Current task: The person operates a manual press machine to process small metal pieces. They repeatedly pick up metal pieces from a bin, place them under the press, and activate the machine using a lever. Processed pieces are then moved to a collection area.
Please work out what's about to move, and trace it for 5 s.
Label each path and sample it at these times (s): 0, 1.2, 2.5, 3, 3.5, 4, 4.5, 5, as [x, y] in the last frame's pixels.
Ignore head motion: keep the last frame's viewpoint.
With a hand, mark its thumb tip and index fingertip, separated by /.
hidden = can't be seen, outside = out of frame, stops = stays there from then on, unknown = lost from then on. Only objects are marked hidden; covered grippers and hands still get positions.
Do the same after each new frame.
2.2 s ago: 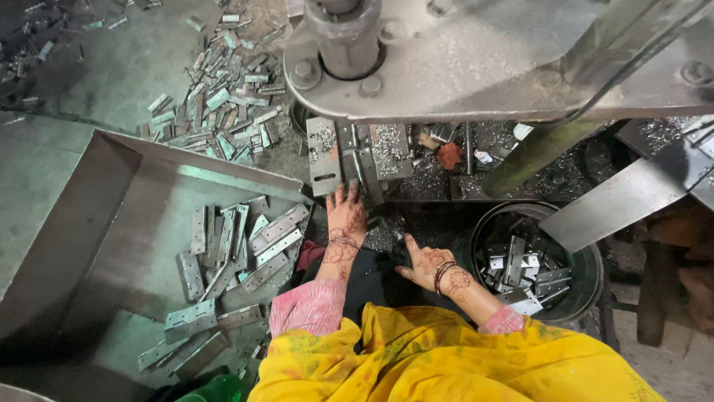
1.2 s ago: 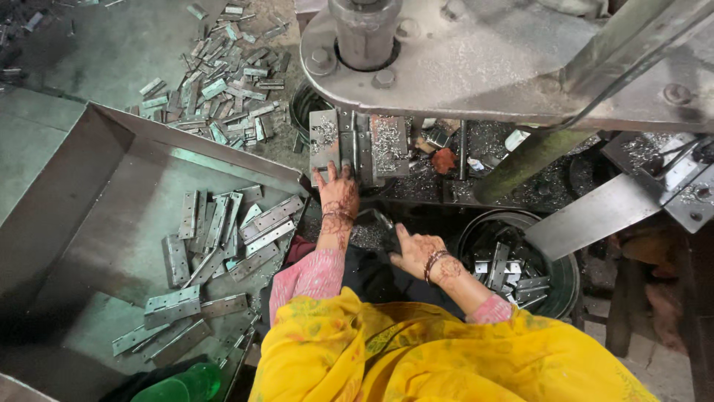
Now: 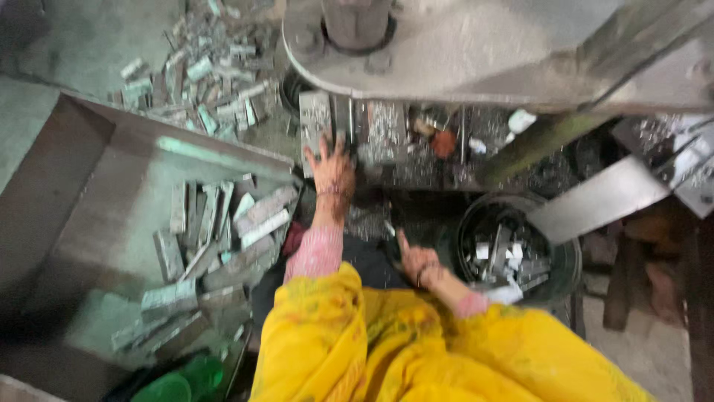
bent metal lever with black knob: [389, 228] [382, 215] [369, 211] [369, 211] [369, 211] [381, 222] [391, 238] [380, 215]
steel hinge: [351, 125] [342, 117] [368, 159] [354, 159] [352, 147] [350, 138] [351, 136] [346, 124]
left hand: [347, 165]/[345, 154] [339, 146]/[339, 133] [332, 164]/[334, 149] [336, 188]/[333, 163] [342, 175]/[347, 163] [348, 173]/[344, 157] [347, 171]/[345, 159] [346, 165]/[344, 145]
right hand: [391, 261]/[402, 225] [391, 259]/[398, 221] [392, 171]/[400, 152] [368, 185]/[360, 174] [387, 250]/[405, 209] [389, 253]/[403, 220] [391, 259]/[402, 228] [382, 244]/[395, 222]

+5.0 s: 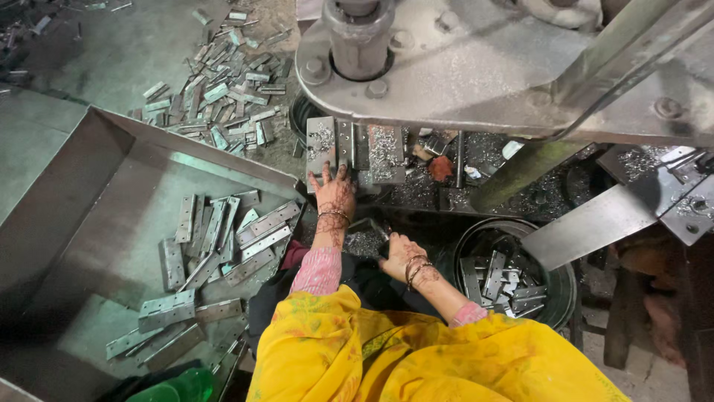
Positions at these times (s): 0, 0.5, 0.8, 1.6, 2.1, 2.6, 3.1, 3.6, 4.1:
bent metal lever with black knob: [379, 229] [387, 245] [380, 233] [380, 235] [379, 231] [363, 229] [361, 226] [365, 224] [372, 224]
steel hinge: [353, 147] [355, 143] [355, 143] [351, 137] [348, 124] stops
steel hinge: [219, 310] [219, 310] [219, 310] [219, 310] [219, 310] [219, 310] [209, 304] [204, 303] [230, 288]
left hand: [350, 185]/[349, 166] [353, 182]/[351, 167] [351, 172]/[349, 161] [348, 167]/[346, 154] [297, 187]/[289, 167] [231, 307]/[226, 297] [227, 294]/[232, 283] [224, 288]/[223, 274] [237, 288]/[241, 276]
right hand: [381, 262]/[395, 241] [385, 274]/[398, 246] [381, 265]/[395, 246] [383, 267]/[395, 243] [387, 262]/[395, 237] [379, 255]/[386, 232] [380, 254]/[386, 229] [380, 255]/[387, 227] [394, 232]/[398, 214]

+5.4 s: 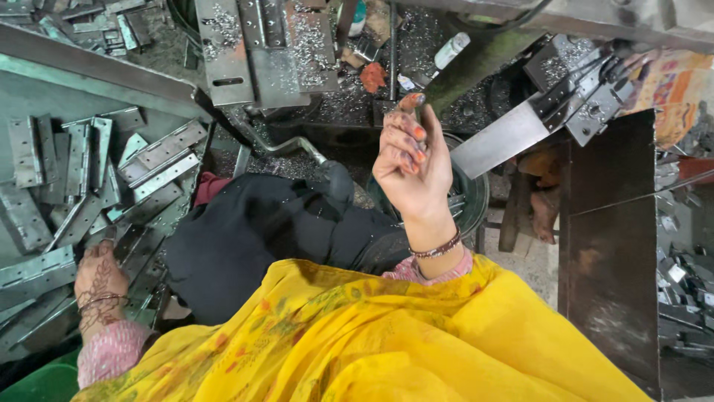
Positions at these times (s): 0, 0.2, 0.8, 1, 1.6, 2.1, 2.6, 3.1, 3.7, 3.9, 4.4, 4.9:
bent metal lever with black knob: [310, 150] [310, 150] [310, 150] [323, 148] [330, 149] [328, 170] [322, 161] [327, 175] [327, 180] [323, 168] [326, 173] [320, 165]
steel hinge: [136, 252] [136, 253] [208, 132] [281, 91] [296, 79] [290, 59] [284, 64] [287, 59] [287, 55] [288, 48] [284, 36] [283, 56]
left hand: [131, 265]/[121, 243] [128, 266]/[116, 245] [185, 157]/[163, 122] [258, 106]/[241, 76] [291, 131]/[288, 114] [286, 118]/[282, 100] [282, 112]/[278, 105] [284, 104]/[278, 90] [283, 106]/[281, 93] [282, 101]/[280, 92] [274, 74]/[271, 65] [277, 109]/[273, 102]
right hand: [427, 104]/[421, 102] [417, 108]/[411, 104] [335, 184]/[334, 156] [333, 196]/[332, 156] [327, 185]/[339, 153] [331, 203]/[339, 174] [327, 192]/[337, 166] [326, 200]/[334, 172] [327, 205]/[334, 177] [327, 202]/[336, 172] [328, 204]/[336, 177] [329, 197]/[333, 168]

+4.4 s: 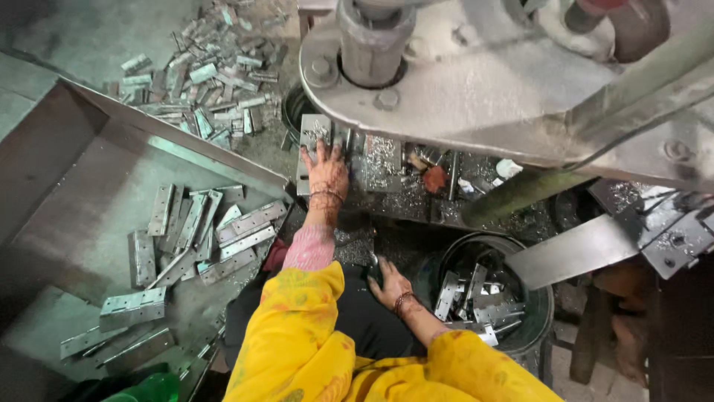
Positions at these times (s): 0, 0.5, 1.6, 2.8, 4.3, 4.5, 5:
bent metal lever with black knob: [373, 256] [367, 249] [361, 245] [370, 258] stops
steel hinge: [349, 145] [346, 158] [360, 203] [346, 176] [347, 150] [344, 150] [344, 144]
left hand: [340, 167]/[340, 158] [338, 194]/[337, 187] [329, 205]/[329, 190] [341, 209]/[340, 196] [345, 185]/[345, 178] [345, 187]/[346, 171] [339, 175]/[339, 167]
right hand: [369, 285]/[382, 259] [369, 281]/[379, 252] [380, 217]/[387, 197] [368, 286]/[379, 259] [368, 277]/[378, 257] stops

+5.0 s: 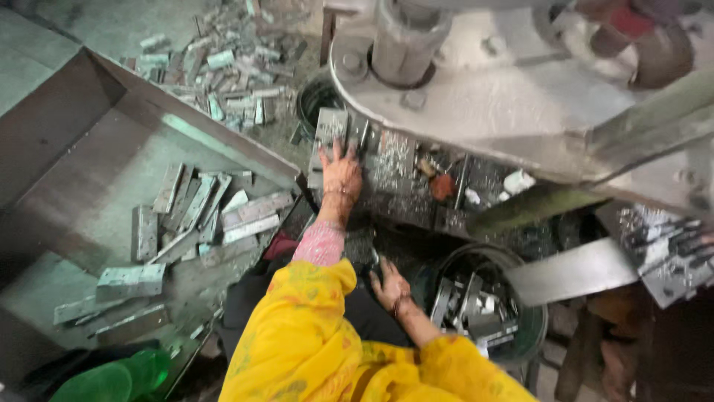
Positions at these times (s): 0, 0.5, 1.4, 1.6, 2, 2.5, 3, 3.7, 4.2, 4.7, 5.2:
bent metal lever with black knob: [375, 255] [380, 239] [377, 234] [378, 231] [378, 236] [377, 238] [377, 244] [374, 240] [377, 254] [376, 258] [376, 241]
steel hinge: [229, 251] [229, 251] [229, 251] [238, 249] [207, 243] [377, 190] [366, 169] [364, 165] [366, 166] [367, 158] [374, 147]
left hand: [354, 169]/[354, 161] [284, 199]/[286, 185] [230, 248]/[203, 245] [228, 249]/[205, 252] [212, 241]/[200, 228] [362, 223]/[377, 212] [353, 198]/[358, 185] [354, 203]/[357, 196] [353, 203]/[354, 195] [353, 190]/[353, 179] [357, 179]/[361, 173]
right hand: [369, 277]/[381, 255] [382, 266]/[393, 241] [384, 264]/[394, 234] [383, 263]/[394, 234] [379, 268]/[392, 239] [376, 272]/[389, 242] [371, 276]/[389, 247] [371, 268]/[385, 243] [371, 274]/[385, 250] [372, 275]/[385, 251] [375, 270]/[385, 245]

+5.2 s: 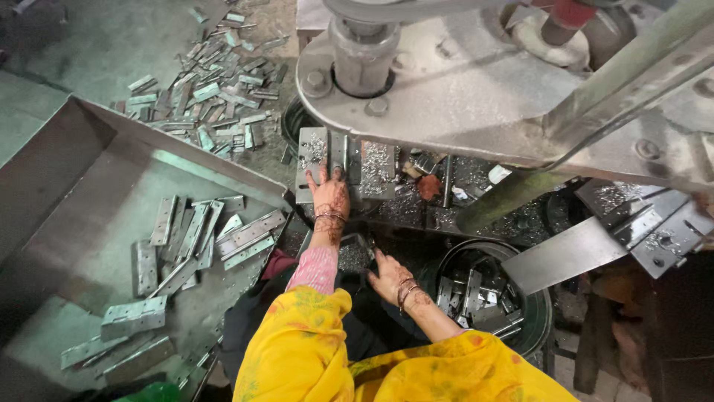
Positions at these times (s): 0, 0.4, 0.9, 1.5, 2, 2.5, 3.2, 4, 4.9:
steel hinge: [346, 156] [346, 156] [344, 153] [345, 158] [345, 151] [343, 186] [360, 196] [342, 182] [348, 174]
left hand: [341, 189]/[344, 182] [341, 187]/[342, 180] [336, 178]/[337, 171] [338, 179]/[339, 173] [337, 178]/[338, 171] [338, 229]/[335, 223] [329, 199]/[326, 192] [343, 220]/[338, 199] [340, 210]/[342, 203]
right hand: [369, 275]/[377, 250] [367, 279]/[377, 255] [367, 279]/[379, 252] [368, 292]/[382, 257] [362, 291]/[380, 262] [370, 260]/[374, 252] [386, 222]/[392, 202] [353, 221]/[347, 201] [371, 285]/[383, 261]

